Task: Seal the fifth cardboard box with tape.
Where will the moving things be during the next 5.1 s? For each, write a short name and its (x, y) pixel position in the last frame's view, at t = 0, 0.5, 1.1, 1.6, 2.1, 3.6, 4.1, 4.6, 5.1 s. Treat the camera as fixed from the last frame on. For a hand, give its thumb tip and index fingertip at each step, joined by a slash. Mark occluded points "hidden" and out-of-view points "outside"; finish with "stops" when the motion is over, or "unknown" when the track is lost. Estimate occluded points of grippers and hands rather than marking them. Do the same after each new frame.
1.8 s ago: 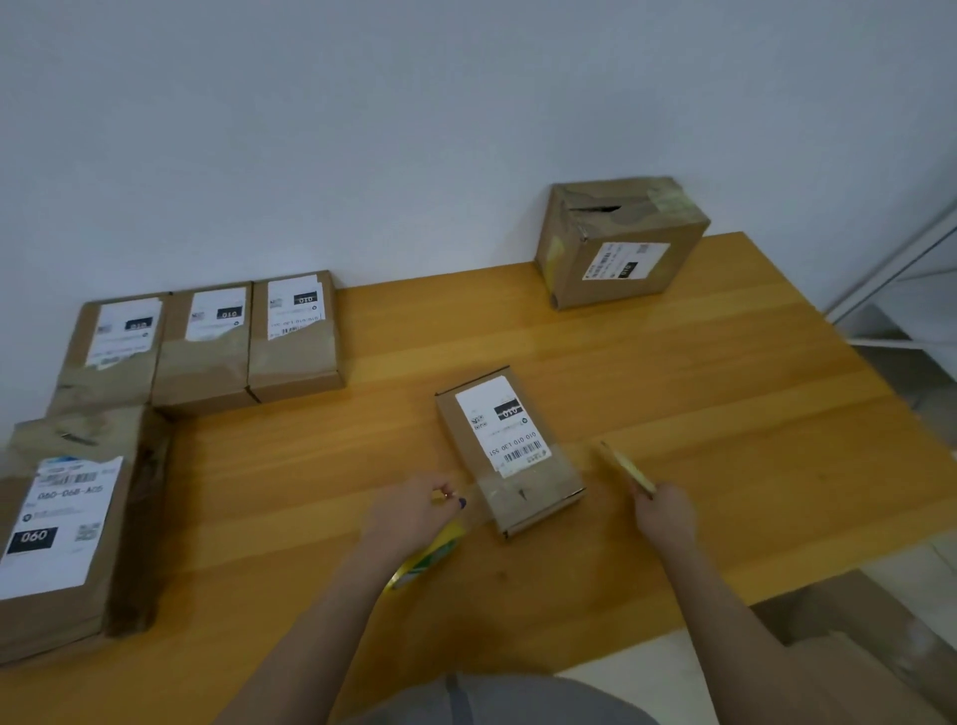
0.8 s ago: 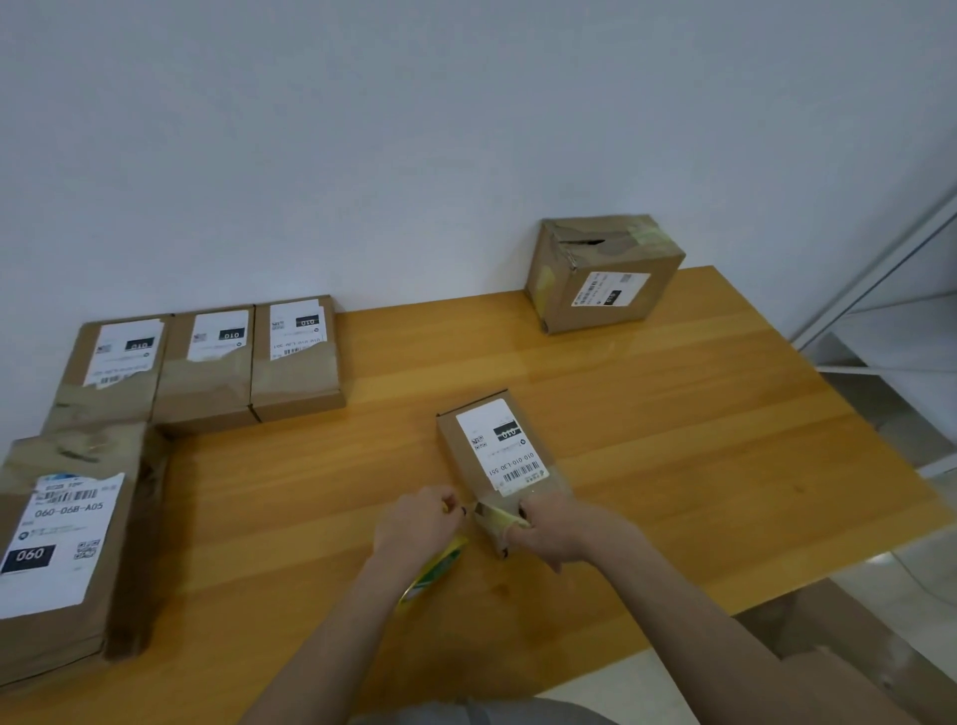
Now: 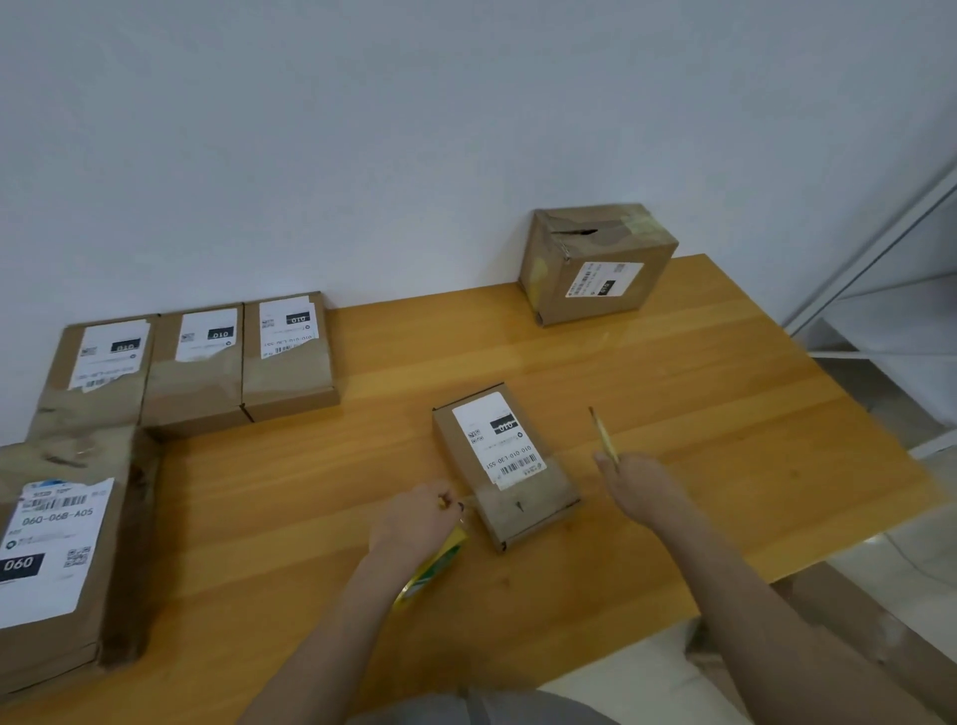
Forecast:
small flat cardboard box with white label: (504, 463) (504, 463) (504, 463) (504, 463) (504, 463) (504, 463) (460, 474) (438, 467) (435, 471)
roll of yellowish clear packing tape: (432, 567) (429, 570) (410, 583) (368, 591) (397, 553) (350, 520) (270, 505) stops
pale yellow utility knife: (606, 441) (587, 476) stops
left hand: (457, 494)/(453, 506) (458, 499)/(453, 510) (444, 518)/(439, 531) (400, 521)/(393, 537) (419, 496)/(419, 502) (378, 528)/(352, 480) (308, 517)/(292, 488) (449, 562)/(412, 489) (491, 557)/(456, 491)
right hand: (596, 453)/(611, 489) (490, 466)/(506, 440) (466, 491)/(489, 456) (459, 521)/(491, 481) (417, 483)/(441, 453) (439, 470)/(462, 465) (469, 504)/(500, 494) (439, 480)/(473, 456) (442, 476)/(459, 450)

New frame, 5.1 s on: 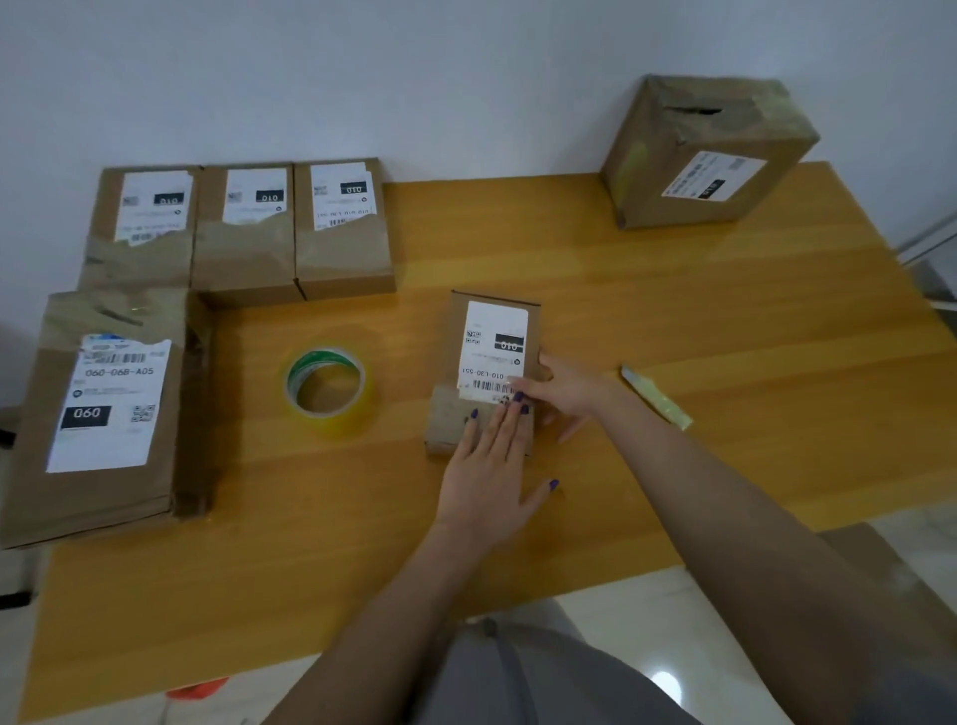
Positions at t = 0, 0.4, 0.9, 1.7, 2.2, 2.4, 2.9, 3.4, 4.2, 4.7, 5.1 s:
small flat cardboard box with white label: (487, 374) (487, 373) (490, 377) (485, 375) (469, 351) (454, 354) (461, 360) (498, 309) (508, 249) (508, 242) (531, 283)
roll of yellowish clear packing tape: (329, 390) (329, 390) (329, 390) (329, 390) (329, 390) (329, 390) (329, 390) (329, 390) (329, 390) (329, 390) (357, 386)
left hand: (558, 468)/(524, 397) (529, 446)/(479, 385) (460, 415)/(454, 382) (441, 390)/(428, 377) (459, 370)/(443, 351) (475, 369)/(451, 355) (460, 370)/(446, 358) (464, 337)/(404, 302) (450, 279)/(435, 217) (385, 294)/(333, 256) (345, 387)/(299, 353)
right hand: (507, 380)/(523, 354) (507, 379)/(523, 356) (506, 380)/(526, 354) (511, 399)/(523, 373) (500, 349)/(496, 339) (490, 334)/(472, 356) (498, 335)/(487, 371) (516, 294)/(532, 308) (542, 248)/(531, 277) (535, 224)/(541, 238) (570, 276)/(566, 282)

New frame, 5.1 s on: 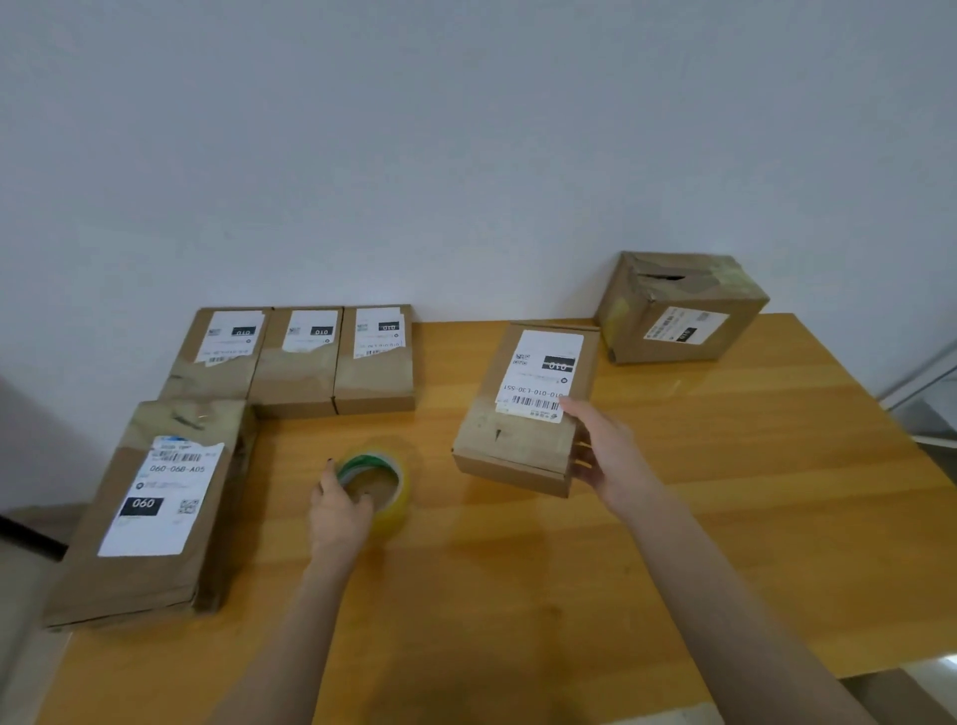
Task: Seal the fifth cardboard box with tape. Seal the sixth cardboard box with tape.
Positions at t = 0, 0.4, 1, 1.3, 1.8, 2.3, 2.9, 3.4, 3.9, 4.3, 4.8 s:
small flat cardboard box with white label: (528, 407) (610, 415) (446, 448) (351, 466) (315, 478) (315, 476) (287, 470) stops
roll of yellowish clear packing tape: (372, 492) (590, 513) (621, 517) stops
left hand: (362, 493)/(326, 460) (565, 527)/(562, 492) (411, 505)/(407, 491) (281, 526)/(273, 498) (179, 561)/(166, 511) (172, 562)/(166, 519) (329, 390)/(330, 348) (578, 292)/(567, 256) (669, 294)/(648, 272) (667, 296)/(644, 299) (686, 290)/(669, 295)
right hand: (556, 402)/(555, 407) (654, 415)/(643, 422) (484, 464)/(500, 443) (354, 520)/(377, 466) (281, 535)/(331, 499) (253, 560)/(316, 508) (396, 365)/(425, 357) (682, 283)/(667, 288) (799, 285)/(785, 300) (761, 282)/(762, 286) (796, 296)/(804, 309)

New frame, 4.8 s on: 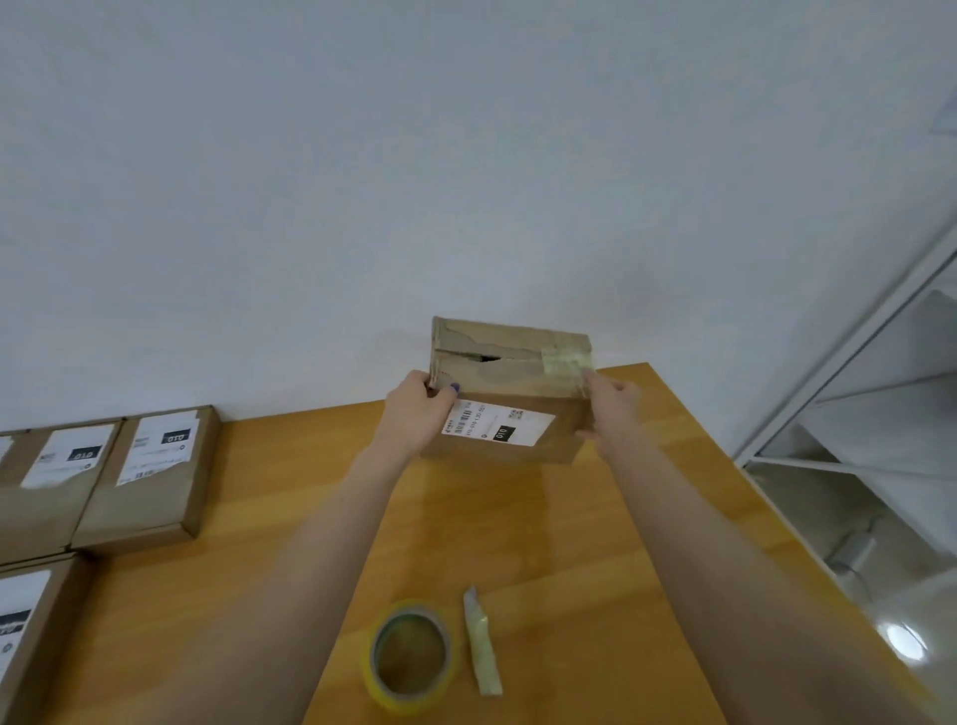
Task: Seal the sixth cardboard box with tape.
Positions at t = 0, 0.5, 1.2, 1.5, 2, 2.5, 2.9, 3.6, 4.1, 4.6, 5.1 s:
roll of yellowish clear packing tape: (411, 656) (411, 656) (411, 656) (411, 656) (414, 648) (418, 570) (396, 488) outside outside outside outside
tall cardboard box with torn top seam: (508, 389) (432, 436) (169, 647) (198, 701) (185, 716) (227, 684) (287, 665) stops
left hand: (455, 382)/(445, 386) (282, 551)/(238, 523) outside outside outside outside (130, 692)/(79, 626) outside outside unknown
right hand: (582, 372)/(596, 383) (463, 417)/(540, 434) (134, 667)/(284, 631) (167, 723)/(328, 662) (382, 716)/(392, 669) (404, 580)/(422, 592) (372, 468)/(372, 489) (82, 496)/(100, 500) outside outside outside

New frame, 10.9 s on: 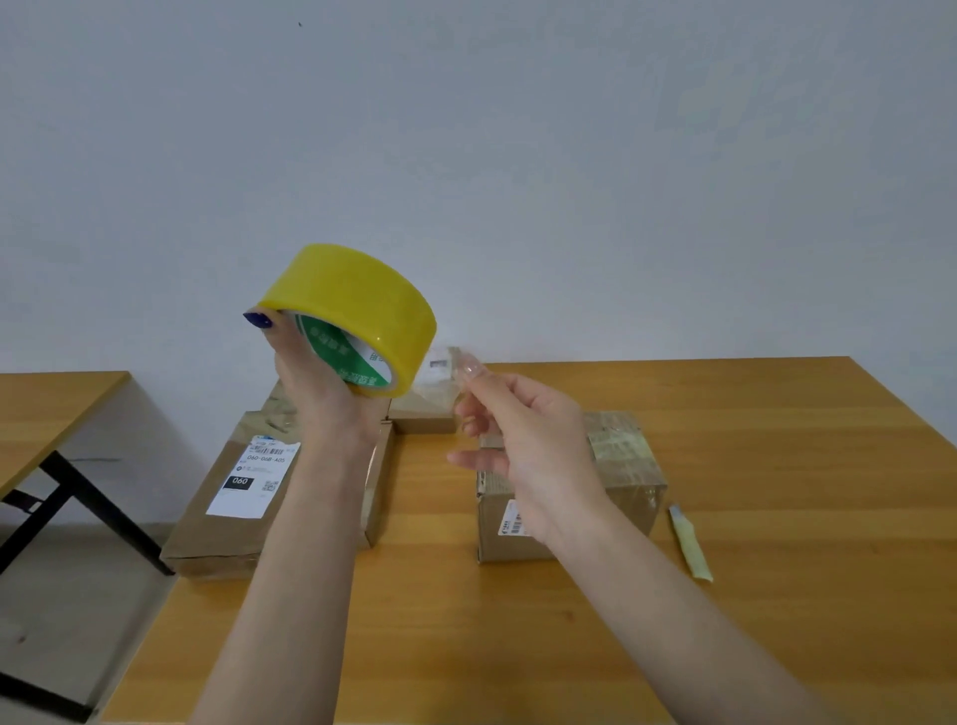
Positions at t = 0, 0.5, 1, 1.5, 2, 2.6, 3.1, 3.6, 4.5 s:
roll of yellowish clear packing tape: (348, 320) (364, 312) (383, 327) (393, 412) (401, 468) (378, 464) (414, 456) (409, 454) (401, 458)
left hand: (263, 308)/(326, 273) (281, 302)/(289, 276) (328, 287)/(344, 282) (425, 408)/(386, 356) (422, 429)/(421, 435) (437, 437)/(384, 443) (439, 421)/(422, 443) (447, 415)/(424, 457) (443, 428)/(414, 459)
right hand: (458, 362)/(451, 391) (457, 356)/(447, 370) (471, 370)/(468, 370) (582, 339)/(581, 336) (568, 421)/(573, 421) (580, 376)/(583, 381) (593, 407)/(593, 413) (597, 417)/(603, 423) (591, 428)/(605, 426)

